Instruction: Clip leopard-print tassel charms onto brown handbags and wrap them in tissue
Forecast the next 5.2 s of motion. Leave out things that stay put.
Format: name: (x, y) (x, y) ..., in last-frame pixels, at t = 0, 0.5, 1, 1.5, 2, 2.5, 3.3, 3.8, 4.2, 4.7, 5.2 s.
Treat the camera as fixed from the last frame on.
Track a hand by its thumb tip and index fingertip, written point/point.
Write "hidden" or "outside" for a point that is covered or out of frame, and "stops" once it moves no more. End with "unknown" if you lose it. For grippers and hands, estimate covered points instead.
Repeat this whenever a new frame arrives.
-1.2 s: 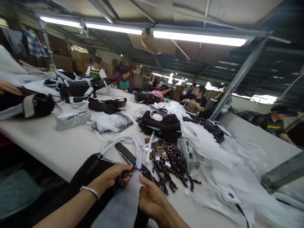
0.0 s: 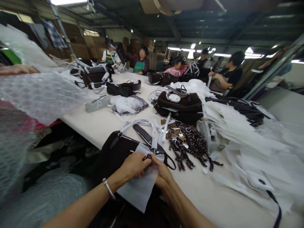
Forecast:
white tissue sheet: (141, 182) (139, 179) (143, 186) (136, 182) (138, 182) (136, 178) (142, 170) (143, 172) (134, 177) (135, 176) (137, 175)
leopard-print tassel charm: (147, 158) (143, 167) (148, 164) (142, 165) (144, 166) (141, 169) hidden hidden hidden hidden hidden
left hand: (150, 159)/(147, 167) (140, 154)/(136, 154) (149, 167)/(147, 160) (143, 162)/(147, 159) (144, 158)/(146, 161) (136, 164)/(134, 165) (135, 170)/(146, 161) (139, 173)/(148, 165) unknown
right hand: (150, 152)/(147, 157) (149, 154)/(146, 155) (148, 154)/(148, 157) (150, 163)/(150, 161) (149, 158)/(147, 158) (144, 161)/(144, 160) (144, 164)/(146, 162) (146, 161)/(148, 162) (146, 160)/(147, 160) stops

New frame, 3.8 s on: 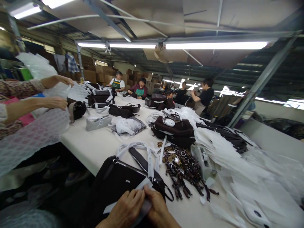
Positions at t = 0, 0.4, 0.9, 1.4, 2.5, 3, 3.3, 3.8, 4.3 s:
white tissue sheet: (140, 199) (130, 205) (132, 204) (134, 203) (129, 223) (130, 224) stops
right hand: (144, 186)/(145, 188) (145, 184)/(144, 185) (144, 183)/(144, 185) (143, 182)/(143, 184) (145, 184)/(144, 186) (146, 187)/(145, 189) (147, 188)/(146, 189) (144, 188)/(142, 177) (144, 188)/(142, 183)

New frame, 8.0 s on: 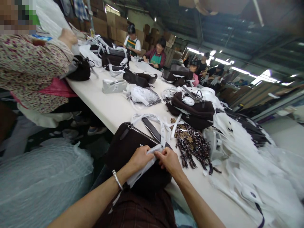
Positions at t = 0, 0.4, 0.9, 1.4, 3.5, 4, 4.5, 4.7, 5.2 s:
left hand: (152, 155)/(151, 156) (153, 156)/(152, 156) (151, 156)/(152, 155) (143, 163)/(145, 157) (137, 168)/(137, 168) (139, 172)/(137, 173) (142, 176)/(138, 173) (143, 176)/(139, 173) (141, 173)/(140, 173)
right hand: (156, 152)/(161, 156) (162, 162)/(164, 160) (151, 157)/(150, 142) (147, 145)/(147, 144) (228, 149)/(227, 152) unknown

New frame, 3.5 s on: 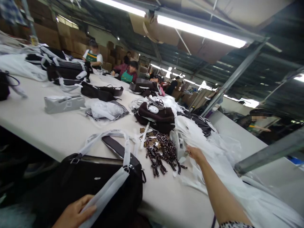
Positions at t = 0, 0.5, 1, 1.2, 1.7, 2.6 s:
white tissue sheet: (107, 193) (102, 206) (105, 203) (100, 208) (100, 205) (96, 214)
left hand: (97, 205)/(99, 204) (98, 209)/(98, 212) (100, 215)/(97, 212) (101, 214)/(98, 212) (97, 211)/(98, 212) (96, 212)/(92, 185)

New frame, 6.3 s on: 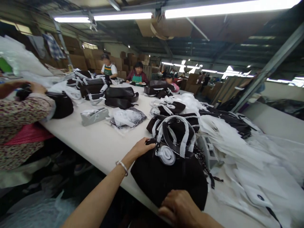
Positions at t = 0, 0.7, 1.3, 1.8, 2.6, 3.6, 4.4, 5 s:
dark brown handbag: (170, 174) (172, 179) (165, 205) (166, 196) (167, 200) (163, 188) (162, 204) (169, 192)
coiled strap wrapped in white: (166, 155) (165, 154) (153, 184) (160, 156) (152, 169) hidden hidden hidden
left hand: (153, 144)/(150, 141) (155, 147)/(158, 141) (130, 177)/(128, 167) (147, 175)/(145, 166) (148, 180)/(150, 181) (148, 160)/(145, 164) (153, 197)/(153, 196) (152, 173)/(151, 171)

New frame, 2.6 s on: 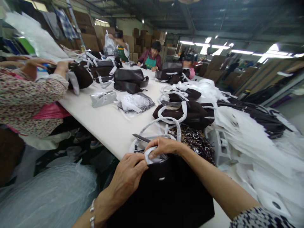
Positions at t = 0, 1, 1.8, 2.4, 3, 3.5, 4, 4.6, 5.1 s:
dark brown handbag: (162, 190) (160, 176) (157, 189) (166, 181) (165, 188) stops
leopard-print tassel charm: hidden hidden hidden hidden hidden (217, 131) (179, 162) (172, 165) (173, 160)
left hand: (146, 166)/(149, 167) (150, 146)/(148, 149) (151, 180)/(152, 179) (153, 160)/(152, 157) (155, 157)/(154, 157) (157, 156)/(158, 154) (177, 153)/(180, 148) (171, 158)/(173, 154) (170, 151)/(170, 155)
right hand: (149, 157)/(144, 153) (155, 157)/(155, 150) (163, 202)/(164, 186) (166, 159)/(169, 157) (198, 145)/(197, 144) (217, 124)/(215, 125) (189, 153)/(186, 154) (186, 158)/(185, 158) (183, 163)/(178, 165)

